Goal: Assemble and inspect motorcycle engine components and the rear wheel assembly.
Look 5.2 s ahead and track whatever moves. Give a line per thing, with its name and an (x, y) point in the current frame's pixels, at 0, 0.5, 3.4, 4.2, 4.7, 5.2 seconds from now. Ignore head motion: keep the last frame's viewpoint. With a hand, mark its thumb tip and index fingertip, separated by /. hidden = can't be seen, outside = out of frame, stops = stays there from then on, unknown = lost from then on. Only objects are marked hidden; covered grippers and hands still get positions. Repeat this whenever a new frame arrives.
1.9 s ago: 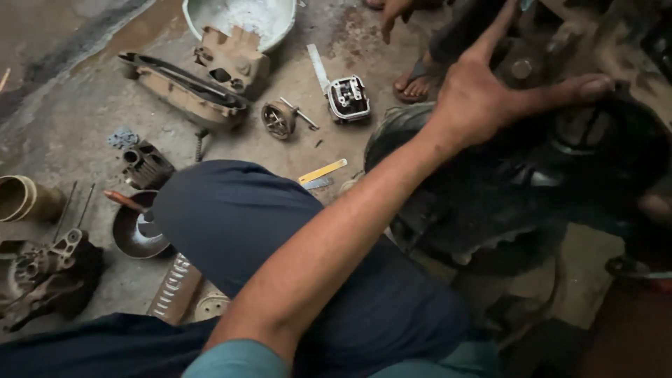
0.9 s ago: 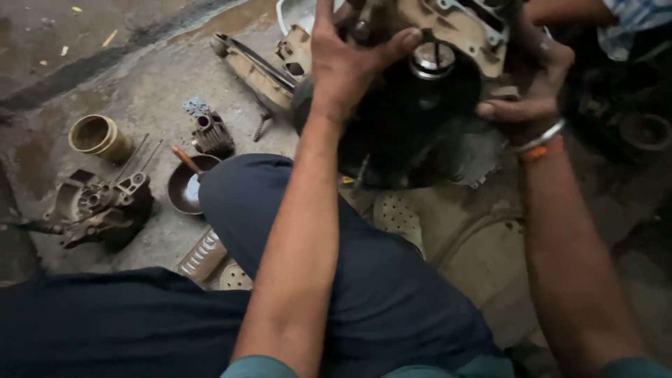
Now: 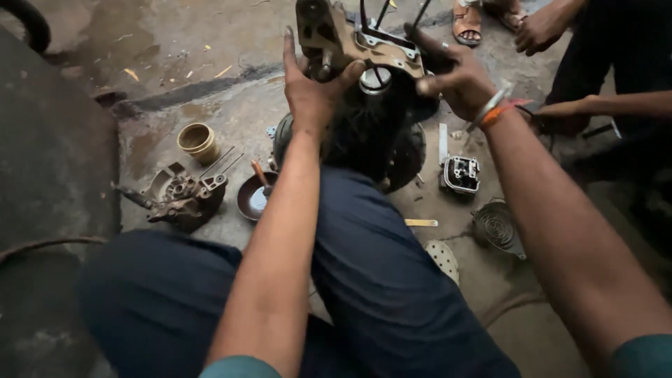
engine crankcase with rear wheel: (357, 100) (318, 97) (383, 178) (343, 173) (330, 136) (342, 128)
left hand: (360, 68)/(289, 32) (331, 70)/(245, 64) (324, 213)/(366, 208) (319, 231)/(348, 232) (318, 204)/(333, 196) (314, 199)/(329, 201)
right hand: (422, 98)/(408, 35) (349, 21)/(345, 26) (443, 199)/(443, 199) (306, 254)/(305, 221) (296, 217)/(283, 200) (316, 229)/(308, 216)

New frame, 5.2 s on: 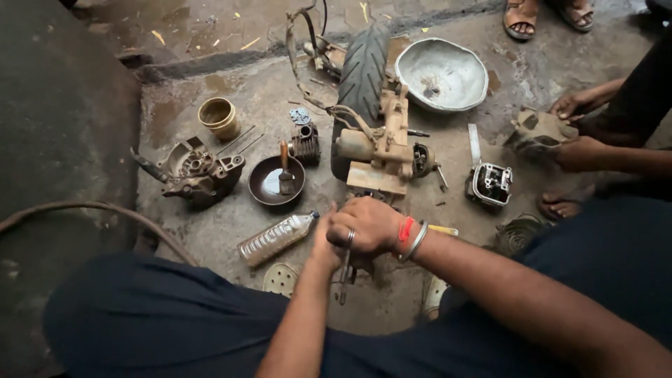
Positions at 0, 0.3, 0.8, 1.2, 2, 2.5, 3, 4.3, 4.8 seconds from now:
engine crankcase with rear wheel: (373, 136) (384, 146) (392, 148) (391, 158) (365, 168) (346, 164) (350, 158) (366, 163) (375, 168)
left hand: (332, 205)/(347, 208) (335, 112)/(299, 106) (399, 101)/(367, 41) (395, 106)/(362, 55) (358, 122)/(314, 93) (318, 136)/(265, 100) (331, 135)/(273, 98) (369, 109)/(309, 91) (310, 142)/(307, 143)
right hand: (343, 246)/(336, 232) (349, 263)/(349, 251) (356, 283)/(356, 271) (353, 299)/(351, 293) (344, 312)/(350, 301) (357, 323)/(329, 313) (347, 319)/(349, 316) (308, 72)/(334, 47) (337, 73)/(343, 49)

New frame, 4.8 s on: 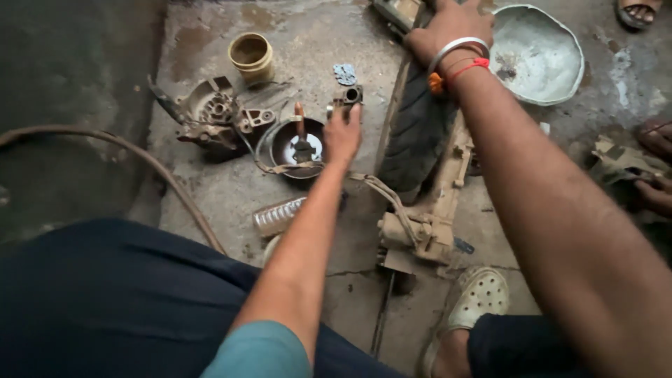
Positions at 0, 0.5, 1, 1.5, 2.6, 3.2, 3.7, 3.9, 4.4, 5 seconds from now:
engine crankcase with rear wheel: (425, 163) (427, 160) (431, 159) (428, 163) (427, 157) (427, 152) (426, 151) (425, 151) (409, 152) (375, 138)
dark metal bowl with brush: (298, 148) (306, 145) (313, 141) (317, 141) (336, 207) (553, 270) (521, 277) (531, 271) (565, 251) (565, 251)
left hand: (355, 108)/(349, 108) (295, 152)/(274, 160) (295, 156)/(287, 158) (277, 142)/(273, 144) (300, 181)/(321, 144) (508, 230)/(516, 203) (518, 251)/(504, 230) (525, 252)/(505, 238) (494, 243)/(504, 210) (407, 196)/(347, 154)
right hand: (415, 35)/(432, 3) (414, 38)/(445, 20) (419, 38)/(453, 27) (413, 26)/(442, 21) (409, 34)/(415, 39) (403, 46)/(416, 53) unknown

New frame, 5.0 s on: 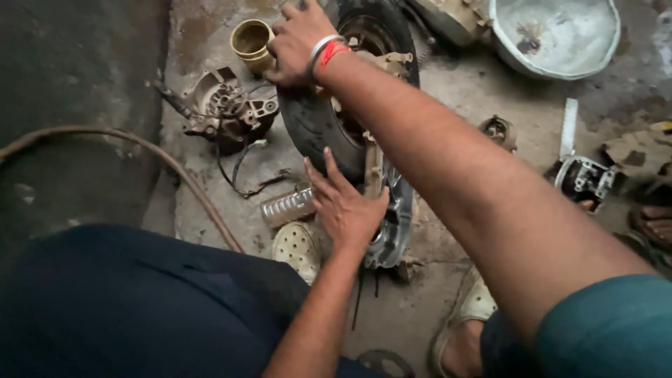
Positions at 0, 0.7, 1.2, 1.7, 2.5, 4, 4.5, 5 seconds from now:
engine crankcase with rear wheel: (352, 131) (364, 128) (365, 128) (372, 144) (376, 146) (370, 152) stops
grey metal scraper blade: (459, 230) (459, 230) (459, 230) (459, 230) (452, 221) (409, 156) (411, 162) (408, 162)
left hand: (387, 188)/(320, 150) (365, 201)/(300, 158) (360, 201)/(344, 169) (361, 201)/(348, 165) (366, 192)/(349, 161) (356, 172)/(345, 173) stops
right hand: (267, 76)/(282, 56) (264, 116)/(281, 97) (273, 128)/(275, 106) (477, 178)/(485, 173) (466, 225)/(465, 220) (413, 165)/(424, 160) stops

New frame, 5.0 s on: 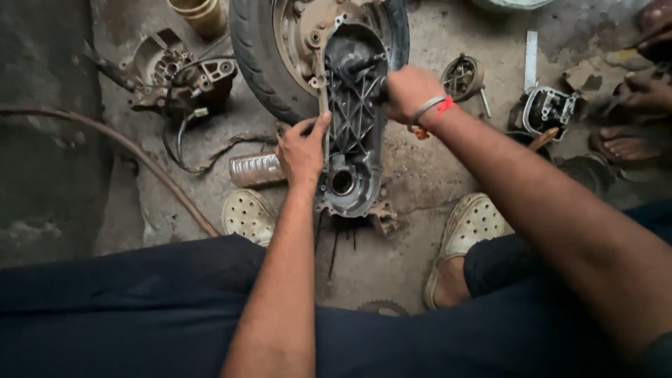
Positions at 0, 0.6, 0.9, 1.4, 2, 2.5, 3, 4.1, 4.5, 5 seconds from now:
grey metal scraper blade: (380, 94) (376, 95) (373, 96) (374, 127) (378, 124) (355, 149) (352, 147) (350, 110) (344, 112) (343, 129)
right hand: (384, 106)/(395, 98) (383, 106)/(392, 101) (382, 101)/(389, 97) (383, 135)/(388, 130) (381, 133)/(384, 124) (368, 152)/(363, 135) (360, 153)/(365, 149) (353, 121)/(364, 106) (350, 122)/(364, 108) (353, 131)/(360, 125)

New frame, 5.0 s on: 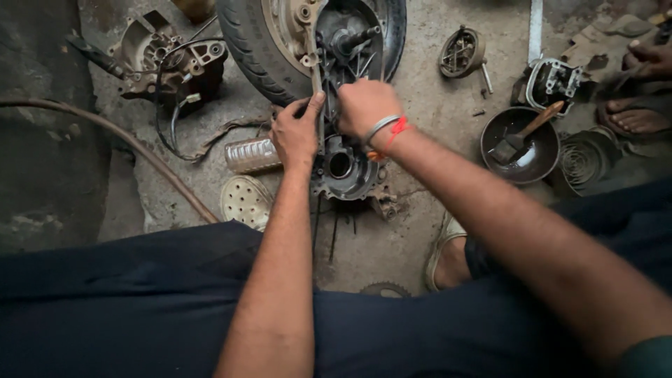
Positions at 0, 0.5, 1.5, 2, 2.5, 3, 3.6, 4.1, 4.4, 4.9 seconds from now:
grey metal scraper blade: (336, 110) (335, 121) (364, 74) (363, 79) (355, 93) (383, 88) (356, 96) (358, 102) (342, 108) (363, 119)
right hand: (347, 113)/(355, 107) (346, 120)/(349, 115) (370, 86)/(382, 75) (364, 91)/(377, 82) (354, 102)/(362, 100) (378, 96)/(384, 80) (365, 105)/(369, 107) (371, 112)/(374, 106) (357, 106)/(360, 108) (368, 126)/(378, 119)

